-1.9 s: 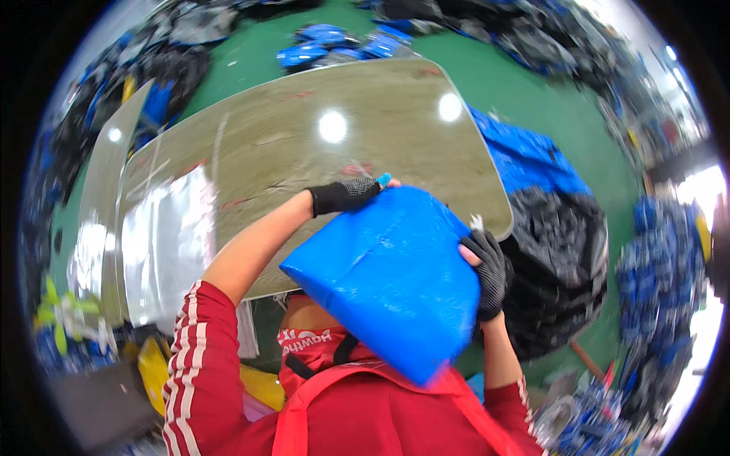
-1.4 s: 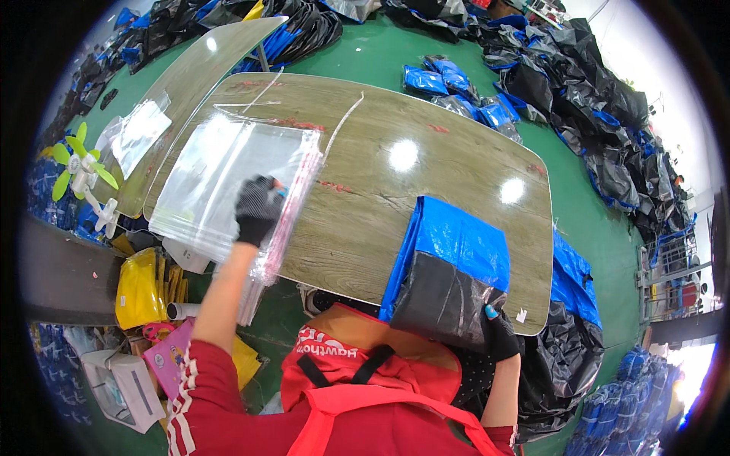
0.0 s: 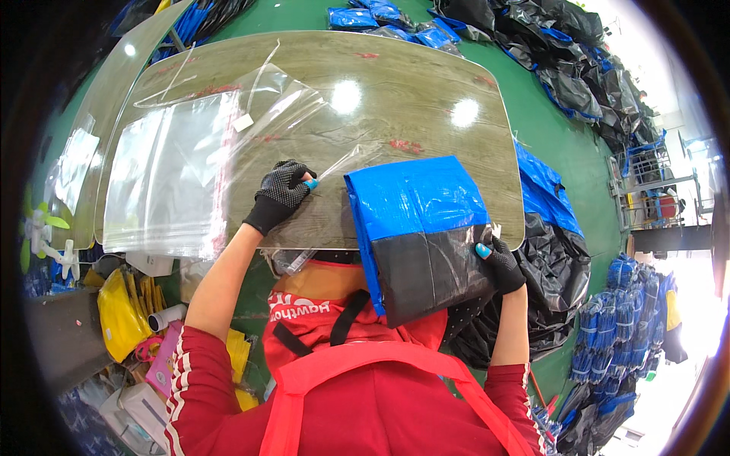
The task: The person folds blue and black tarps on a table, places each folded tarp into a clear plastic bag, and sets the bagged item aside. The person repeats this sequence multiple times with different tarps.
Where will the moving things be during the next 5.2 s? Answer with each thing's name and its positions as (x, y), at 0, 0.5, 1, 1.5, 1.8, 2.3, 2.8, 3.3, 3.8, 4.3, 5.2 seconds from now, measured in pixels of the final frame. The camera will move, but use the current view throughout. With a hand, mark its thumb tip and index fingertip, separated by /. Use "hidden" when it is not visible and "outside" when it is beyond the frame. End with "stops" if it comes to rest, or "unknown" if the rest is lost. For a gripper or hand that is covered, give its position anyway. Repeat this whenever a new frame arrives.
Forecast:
blue and black tarp: (420, 237) (333, 264) (340, 265) (336, 270) (352, 266) (381, 278) (379, 278) (369, 281) (374, 290) (375, 279) (368, 280)
clear plastic bag: (279, 148) (322, 139) (370, 131) (388, 150) (395, 166) (423, 192) (408, 203) (409, 214) (416, 224) (402, 229) (405, 262)
left hand: (312, 182)/(307, 180) (307, 198)/(310, 190) (312, 217)/(316, 200) (289, 215)/(288, 200) (316, 228)/(296, 205) (327, 221)/(330, 214) (334, 271)/(325, 255) (323, 312)/(321, 298) (326, 296)/(324, 273) (312, 337)/(315, 316) (304, 267)/(314, 248)
right hand: (479, 246)/(472, 235) (408, 217)/(404, 217) (418, 208)/(410, 216) (407, 267)/(404, 257) (412, 262)/(411, 258) (433, 260)/(433, 243) (416, 292)/(414, 287) (413, 324)/(406, 312) (434, 299)/(419, 286) (424, 330)/(419, 302) (422, 316)/(418, 279)

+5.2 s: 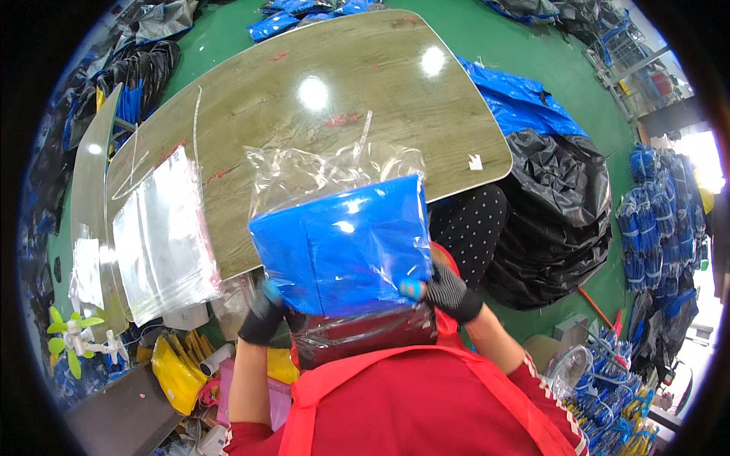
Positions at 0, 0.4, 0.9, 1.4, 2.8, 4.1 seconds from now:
blue and black tarp: (348, 264) (359, 248) (340, 162) (327, 135) (358, 236) (346, 238)
clear plastic bag: (342, 239) (355, 239) (340, 162) (326, 139) (352, 218) (347, 236)
left hand: (286, 274)/(298, 251) (325, 325)/(326, 307) (339, 240)/(320, 198) (248, 151)/(217, 105) (260, 127)/(270, 125) (275, 211)/(265, 191)
right hand: (407, 284)/(399, 246) (413, 305)/(418, 265) (412, 213)/(397, 112) (451, 110)/(448, 105) (279, 118)/(277, 106) (418, 176)/(415, 154)

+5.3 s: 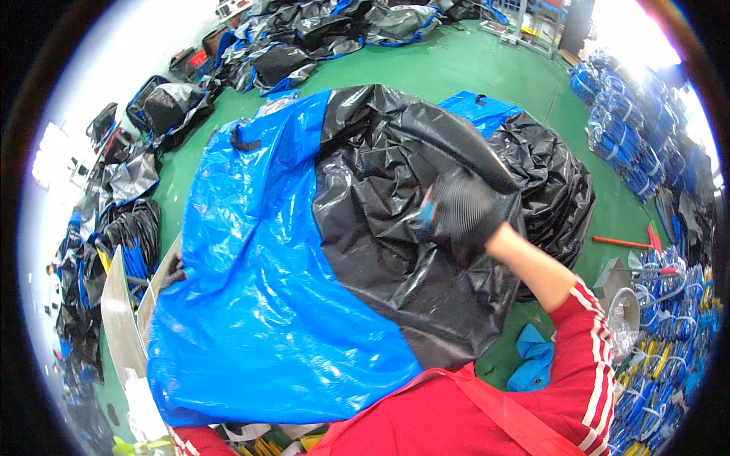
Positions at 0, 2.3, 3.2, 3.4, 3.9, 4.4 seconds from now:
blue and black tarp: (331, 251) (301, 266) (309, 253) (325, 277) (314, 273) (319, 263)
left hand: (204, 301)/(206, 294) (176, 312)/(172, 313) (368, 243)/(358, 216) (352, 225)/(341, 198) (341, 234)/(328, 209) (258, 297)/(239, 288)
right hand: (444, 223)/(447, 213) (424, 133)/(440, 126) (276, 94)/(278, 89) (281, 158)/(275, 148) (344, 181)/(324, 166) (424, 258)/(394, 252)

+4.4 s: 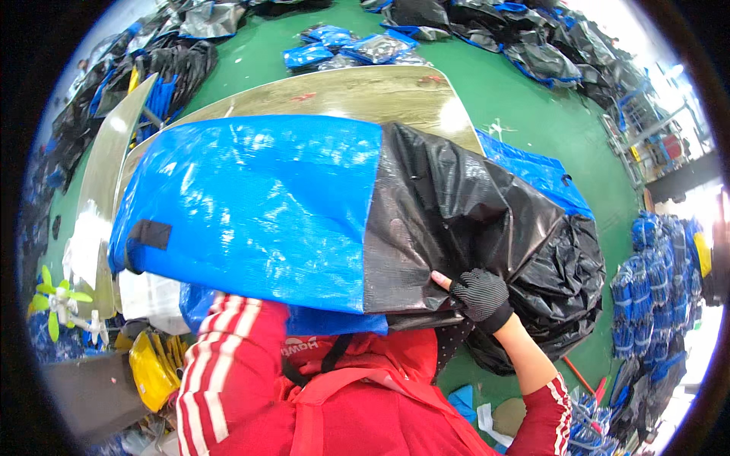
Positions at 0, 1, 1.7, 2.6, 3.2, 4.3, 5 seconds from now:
blue and black tarp: (348, 222) (350, 245) (348, 240) (371, 246) (342, 251) (351, 234) (368, 223)
left hand: (269, 220)/(254, 196) (179, 197)/(178, 189) (349, 229)/(354, 192) (430, 254)/(454, 233) (257, 269)/(279, 253) (240, 218)/(236, 193) (411, 236)/(413, 188)
right hand: (455, 295)/(435, 272) (398, 228)/(402, 187) (464, 198)/(467, 169) (468, 280)/(474, 272) (425, 191)/(430, 185) (421, 190)/(441, 189) (484, 208)/(483, 192)

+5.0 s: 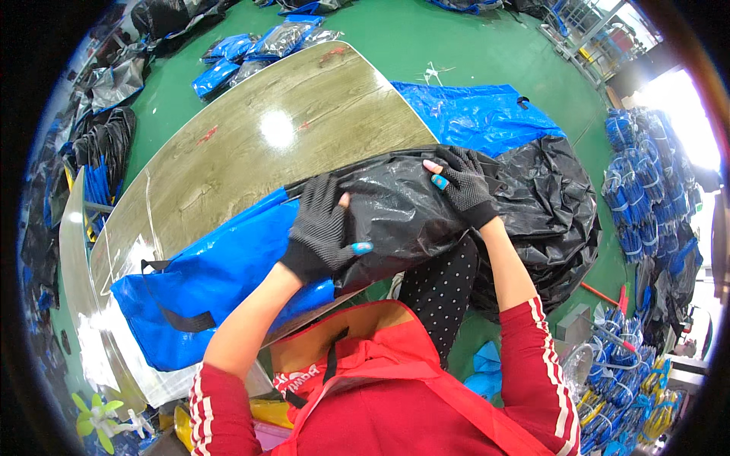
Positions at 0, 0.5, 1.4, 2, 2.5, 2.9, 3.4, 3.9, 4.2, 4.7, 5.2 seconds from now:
blue and black tarp: (314, 245) (275, 262) (296, 256) (244, 278) (240, 271) (247, 270) (245, 266) (248, 266) (238, 270) (290, 248) (296, 249)
left hand: (362, 241)/(346, 188) (391, 225)/(392, 206) (326, 259)/(322, 217) (236, 217)/(234, 190) (268, 277)/(256, 238) (189, 288)/(176, 262) (133, 299)/(136, 285) (148, 297)/(142, 297) (130, 311)/(142, 303) (328, 212)/(319, 199) (340, 236)/(346, 195)
right hand: (434, 178)/(428, 160) (349, 251)/(343, 212) (439, 188)/(429, 162) (310, 297)/(280, 259) (276, 219)/(299, 183) (264, 259)/(269, 222) (215, 262)/(201, 234) (218, 261)/(210, 231) (211, 267)/(202, 241) (261, 327)/(248, 305) (293, 331)/(281, 278)

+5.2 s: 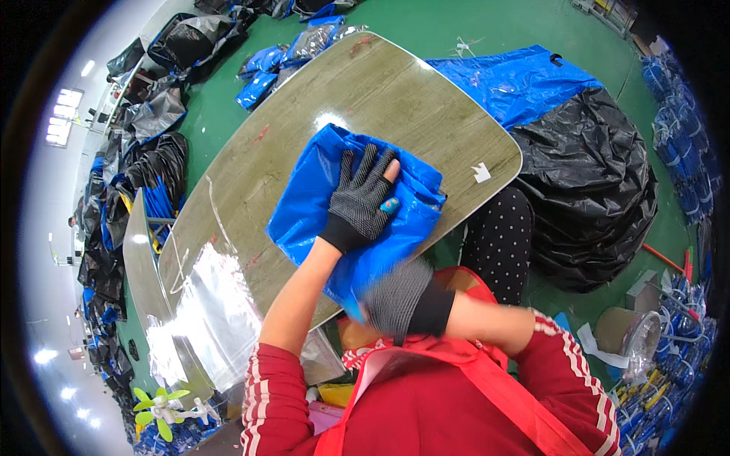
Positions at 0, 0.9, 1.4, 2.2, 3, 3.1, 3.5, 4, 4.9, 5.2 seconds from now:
blue and black tarp: (356, 217) (382, 196) (399, 201) (393, 248) (347, 319) (349, 319) (359, 316) (361, 314) (372, 315) (387, 309)
clear plastic bag: (219, 317) (219, 317) (224, 325) (269, 265) (253, 256) (255, 248) (273, 227) (284, 218) (309, 224) (330, 227)
left hand: (396, 200)/(396, 161) (351, 250)/(356, 251) (239, 299)/(237, 300) (297, 268)/(295, 267) (297, 305)/(292, 285) (301, 306)/(295, 286) (305, 310)/(299, 288) (278, 295)/(278, 285) (324, 315)/(316, 297) (357, 336)/(352, 321)
right hand: (356, 293)/(343, 242) (432, 199)/(431, 186) (453, 191)/(448, 178) (433, 228)/(427, 204) (352, 205)/(359, 217) (342, 222)/(353, 228) (378, 221)/(378, 227) (375, 232)/(396, 228) (419, 230)/(419, 231) (426, 312)/(431, 282)

